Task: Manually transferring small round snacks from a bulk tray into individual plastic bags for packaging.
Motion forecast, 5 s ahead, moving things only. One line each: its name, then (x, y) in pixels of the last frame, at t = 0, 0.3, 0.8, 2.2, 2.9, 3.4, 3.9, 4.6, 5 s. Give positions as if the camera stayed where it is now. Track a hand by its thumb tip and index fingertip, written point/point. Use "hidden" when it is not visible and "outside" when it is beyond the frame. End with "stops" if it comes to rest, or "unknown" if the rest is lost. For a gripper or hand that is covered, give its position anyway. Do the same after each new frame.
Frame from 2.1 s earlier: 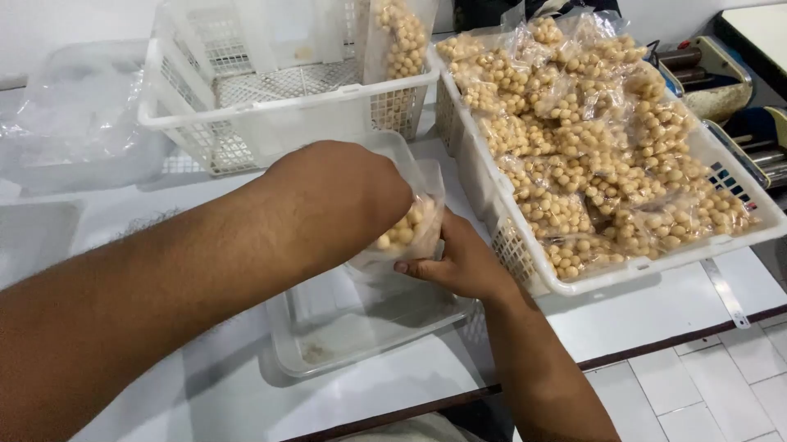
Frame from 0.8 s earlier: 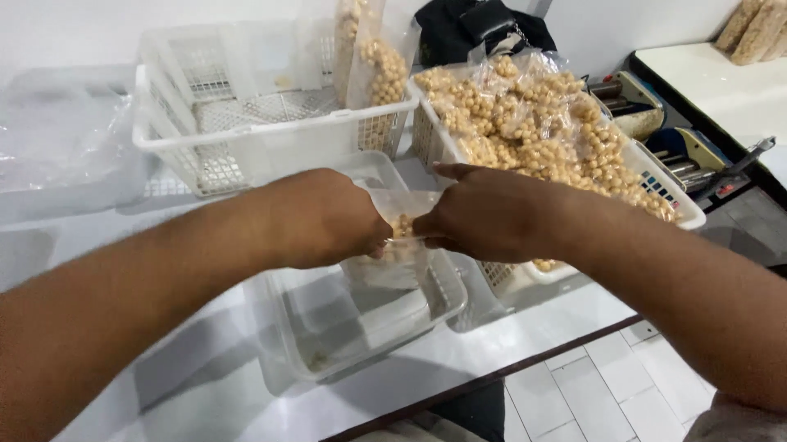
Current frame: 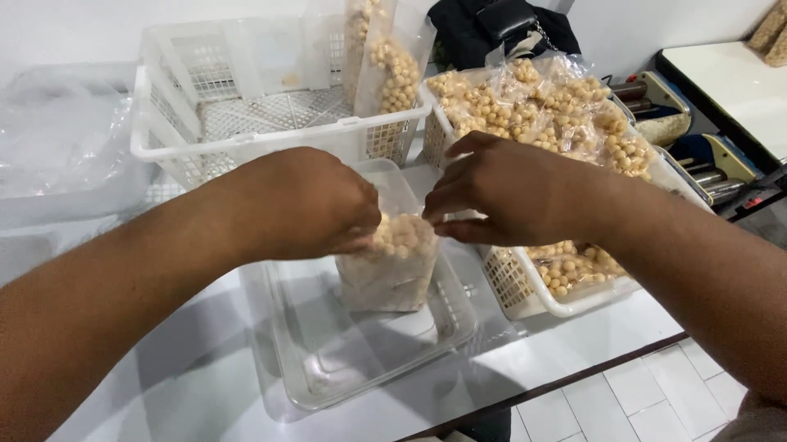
large clear bag filled with snack packets: (391, 258) (392, 257) (390, 252) hidden hidden (335, 83) (339, 55) stops
empty clear plastic bag: hidden hidden hidden hidden hidden hidden hidden (85, 222) (164, 289)
left hand: (368, 244)/(345, 233) (357, 255)/(340, 255) (337, 240)/(314, 253) (271, 245)/(262, 212) (269, 247)/(261, 214) (271, 246)/(263, 213) (185, 202)/(157, 171) (29, 289)/(75, 270) (155, 353)/(155, 311)

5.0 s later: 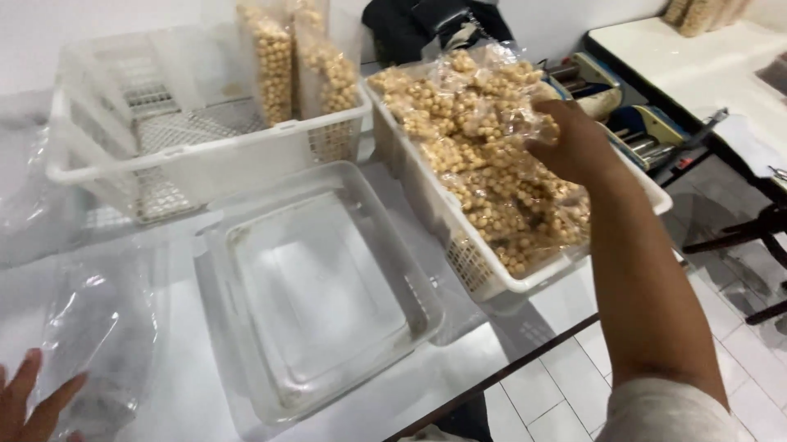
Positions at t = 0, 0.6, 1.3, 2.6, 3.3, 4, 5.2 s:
empty clear plastic bag: (101, 344) (99, 324) stops
small packet of round snacks: hidden hidden hidden (419, 125) (249, 252) (246, 242) (246, 242)
left hand: (105, 413)/(99, 367) (269, 389)/(263, 390) (271, 382)/(267, 387) (273, 382)/(274, 380) (281, 383)/(284, 380) (283, 306)/(286, 267) (402, 145)/(385, 140)
right hand: (528, 143)/(534, 104) (509, 153)/(508, 133) (465, 174)/(450, 163) (426, 132)/(410, 113) (265, 234)/(222, 218) (435, 119)/(418, 106) (416, 151)/(410, 126)

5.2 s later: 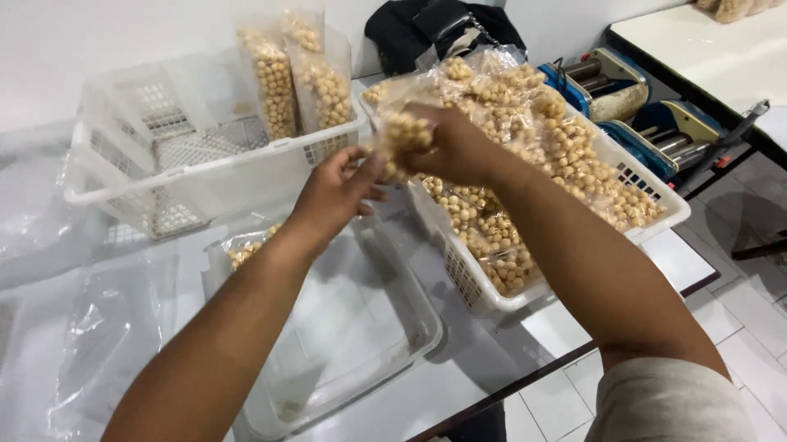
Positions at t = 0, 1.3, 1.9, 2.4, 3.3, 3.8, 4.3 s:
small packet of round snacks: (386, 167) hidden hidden (310, 220) stops
small packet of round snacks: (406, 130) (344, 220) stops
small packet of round snacks: hidden hidden (402, 103) (364, 144) (249, 299) (255, 292) (260, 285)
small packet of round snacks: hidden hidden (447, 111) (452, 115) (280, 284) (294, 267) (294, 267)
left hand: (385, 162)/(374, 156) (337, 218)/(330, 193) (398, 111)/(382, 63) (318, 103)/(318, 114) (246, 295)/(256, 286) (275, 309)/(283, 291) (218, 290)/(237, 303)
right hand: (403, 167)/(395, 142) (439, 157)/(425, 118) (442, 134)/(439, 120) (457, 111)/(454, 102) (310, 313)/(281, 272) (570, 218)/(563, 191) (571, 246)/(608, 205)

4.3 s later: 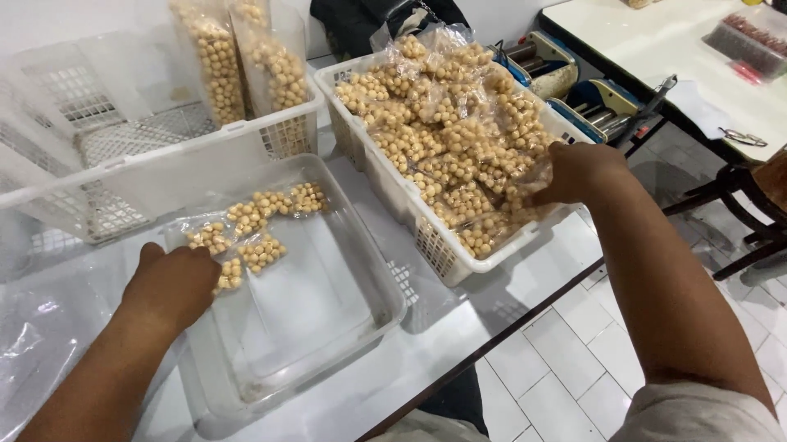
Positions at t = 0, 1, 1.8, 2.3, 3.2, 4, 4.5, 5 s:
small packet of round snacks: (536, 184) (565, 170) (273, 213) (289, 230) hidden (290, 232) stops
small packet of round snacks: hidden hidden (338, 202) (324, 219) stops
small packet of round snacks: hidden hidden hidden hidden (515, 185) (327, 272) (279, 275) (284, 270)
left hand: (177, 287)/(200, 299) (243, 279)/(240, 261) (288, 229)/(275, 204) (289, 217)/(274, 195) (358, 239)/(354, 222) (248, 296)/(231, 276) (241, 316)/(239, 314) (264, 315)/(266, 294)
right hand: (527, 207)/(555, 167) (570, 170)/(582, 160) (326, 201)/(332, 188) (350, 170)/(349, 154) (517, 194)/(514, 149) (322, 296)/(312, 256) (296, 310)/(292, 304) (466, 192)/(458, 176)

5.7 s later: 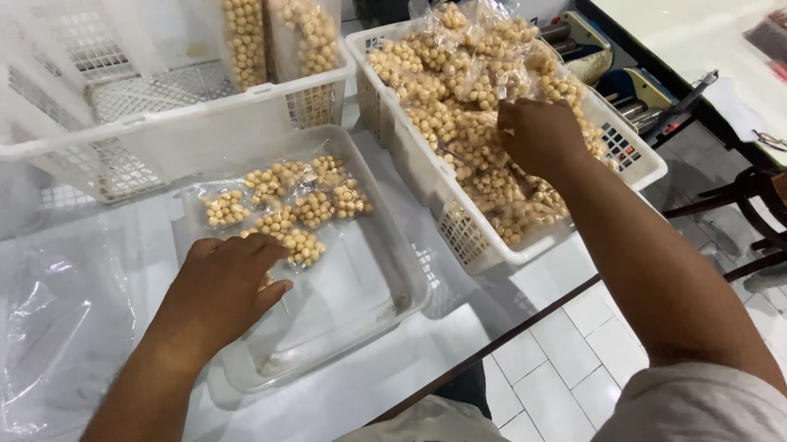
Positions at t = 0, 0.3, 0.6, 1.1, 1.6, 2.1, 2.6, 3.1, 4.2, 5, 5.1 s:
small packet of round snacks: (264, 282) (264, 282) (264, 282) (264, 282) (256, 278) (245, 278) (231, 278) stops
small packet of round snacks: (507, 117) (504, 116) (496, 113) (309, 196) (326, 228) (329, 232) (325, 233) (324, 235) (316, 235) stops
small packet of round snacks: hidden hidden hidden hidden hidden hidden hidden hidden (502, 136) (299, 273) (298, 279)
left hand: (284, 285)/(285, 258) (272, 276)/(272, 246) (259, 271)/(260, 243) (262, 267)/(261, 239) (243, 280)/(252, 263) (261, 283)/(258, 291) (168, 240)/(184, 221) (225, 256)/(235, 234) (215, 247)/(222, 226) (254, 294)/(255, 299) (249, 296)/(256, 297)
right hand: (499, 145)/(503, 134) (497, 144)/(502, 134) (524, 107)/(519, 109) (349, 207)/(334, 198) (379, 208)/(364, 205) (372, 242)/(367, 239) (349, 246)/(340, 243) (356, 258)/(335, 231) (496, 155)/(505, 123) (327, 281)/(313, 268) (326, 287)/(318, 279)

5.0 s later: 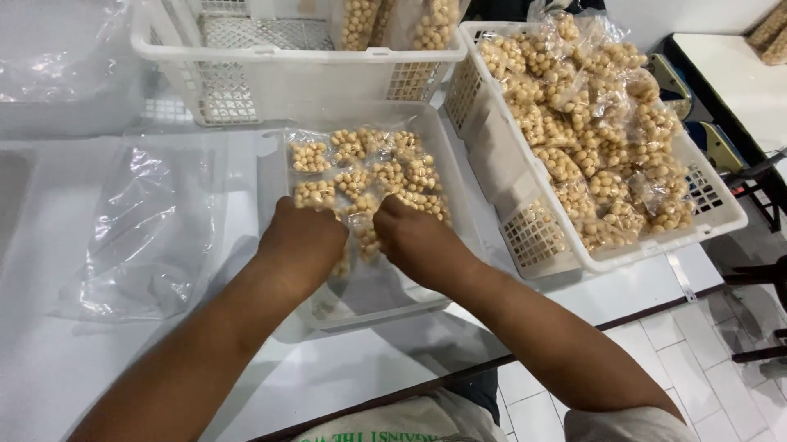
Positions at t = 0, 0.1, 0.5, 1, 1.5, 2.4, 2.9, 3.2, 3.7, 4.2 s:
small packet of round snacks: hidden hidden hidden (570, 200) (553, 162) (401, 228) (400, 239) (392, 249) (415, 252) (408, 241)
left hand: (325, 247)/(324, 253) (321, 247)/(325, 251) (319, 253)/(329, 246) (326, 240)/(338, 210) (316, 229)/(321, 197) (329, 225)/(332, 195) (356, 247)/(364, 235) (363, 265)/(364, 262) (381, 264)/(396, 249) (372, 260)/(385, 251)
right hand: (391, 254)/(383, 238) (387, 259)/(382, 249) (500, 210)/(495, 196) (573, 212)/(567, 186) (553, 189)/(543, 157) (412, 213)/(404, 194) (432, 223)/(423, 204) (404, 255)/(401, 238) (433, 274)/(431, 253) (449, 234)/(444, 227)

